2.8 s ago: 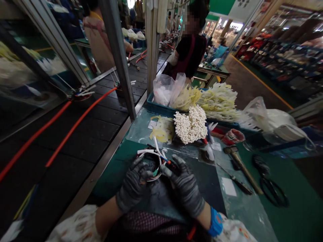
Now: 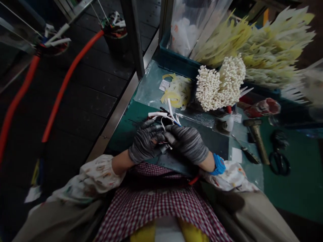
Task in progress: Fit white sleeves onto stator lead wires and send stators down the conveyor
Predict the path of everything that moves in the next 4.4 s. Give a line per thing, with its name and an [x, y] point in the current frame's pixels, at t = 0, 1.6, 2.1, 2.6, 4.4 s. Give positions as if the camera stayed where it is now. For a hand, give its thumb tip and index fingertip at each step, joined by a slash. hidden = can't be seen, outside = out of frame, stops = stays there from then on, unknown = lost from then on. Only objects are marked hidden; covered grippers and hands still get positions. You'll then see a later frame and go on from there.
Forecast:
stator with orange cable and fitted green board: [164, 132] [160, 132] [162, 129] [162, 130] [165, 124]
white cable tie: [164, 129] hidden hidden hidden [181, 120]
left hand: [168, 143]/[167, 138] [166, 139]/[169, 135] [151, 136]/[162, 138] [147, 136]/[152, 138] [161, 139]/[159, 136]
right hand: [162, 134]/[163, 135] [155, 132]/[153, 133] [167, 128]/[171, 114] [173, 126]/[174, 111] [184, 165]/[181, 162]

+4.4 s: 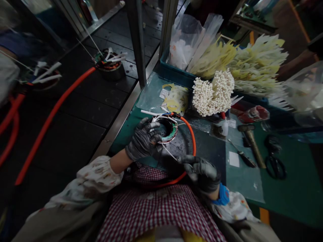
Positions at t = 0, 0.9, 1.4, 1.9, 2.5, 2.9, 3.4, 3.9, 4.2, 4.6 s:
stator with orange cable and fitted green board: [165, 128] [165, 129] [166, 129] [164, 131] [164, 131] [165, 128] [162, 129] [163, 129] [162, 127] [167, 140]
white cable tie: [180, 124] [180, 124] [180, 125] [180, 123] [180, 123] [180, 124] [179, 124] [177, 123] [178, 122] [186, 157]
white cable tie: [170, 153] [167, 153] [164, 145] [164, 139] [163, 147] [164, 139] [164, 136] [162, 142] [159, 140] [166, 168]
small white glue bottle: [224, 127] [224, 127] [224, 127] [224, 127] [224, 127] [224, 127] [224, 127] [212, 137] [205, 144] [174, 161]
left hand: [161, 143]/[159, 140] [162, 143]/[161, 139] [162, 142]/[163, 139] [162, 143]/[162, 139] [161, 143]/[161, 140] [161, 142]/[161, 140] [162, 144]/[162, 140] [155, 127]/[157, 119] [156, 121]/[158, 113] [162, 142]/[166, 124]
right hand: [184, 166]/[181, 165] [178, 172]/[168, 168] [165, 143]/[166, 138] [166, 132]/[162, 132] [164, 143]/[163, 141] [160, 155]/[159, 153] [175, 119]/[171, 118] unknown

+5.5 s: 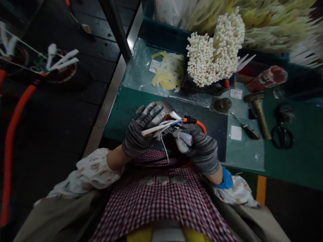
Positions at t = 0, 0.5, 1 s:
stator with orange cable and fitted green board: [164, 123] [177, 117] [179, 114]
white cable tie: [165, 149] [173, 144] [179, 138]
small white glue bottle: [184, 138] [192, 132] [195, 126]
left hand: [162, 130]/[168, 113] [180, 114]/[184, 100] [184, 105]/[187, 98]
right hand: [177, 136]/[174, 131] [186, 130]/[184, 125] [188, 124]/[190, 121]

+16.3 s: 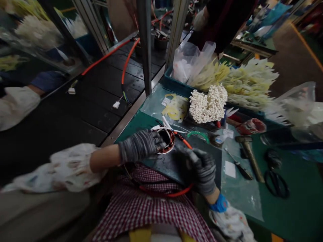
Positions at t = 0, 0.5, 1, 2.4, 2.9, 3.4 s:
curved green circuit board: [199, 134] [199, 134] [199, 134] [194, 147] [189, 140] [184, 134]
left hand: [158, 149]/[165, 145] [160, 139]/[164, 149] [144, 139]/[149, 143] [176, 144]/[183, 140] [165, 138]/[170, 128] [169, 135]/[174, 138]
right hand: [188, 155]/[183, 149] [171, 147]/[166, 147] [173, 148]/[167, 148] [187, 146]/[194, 145] unknown

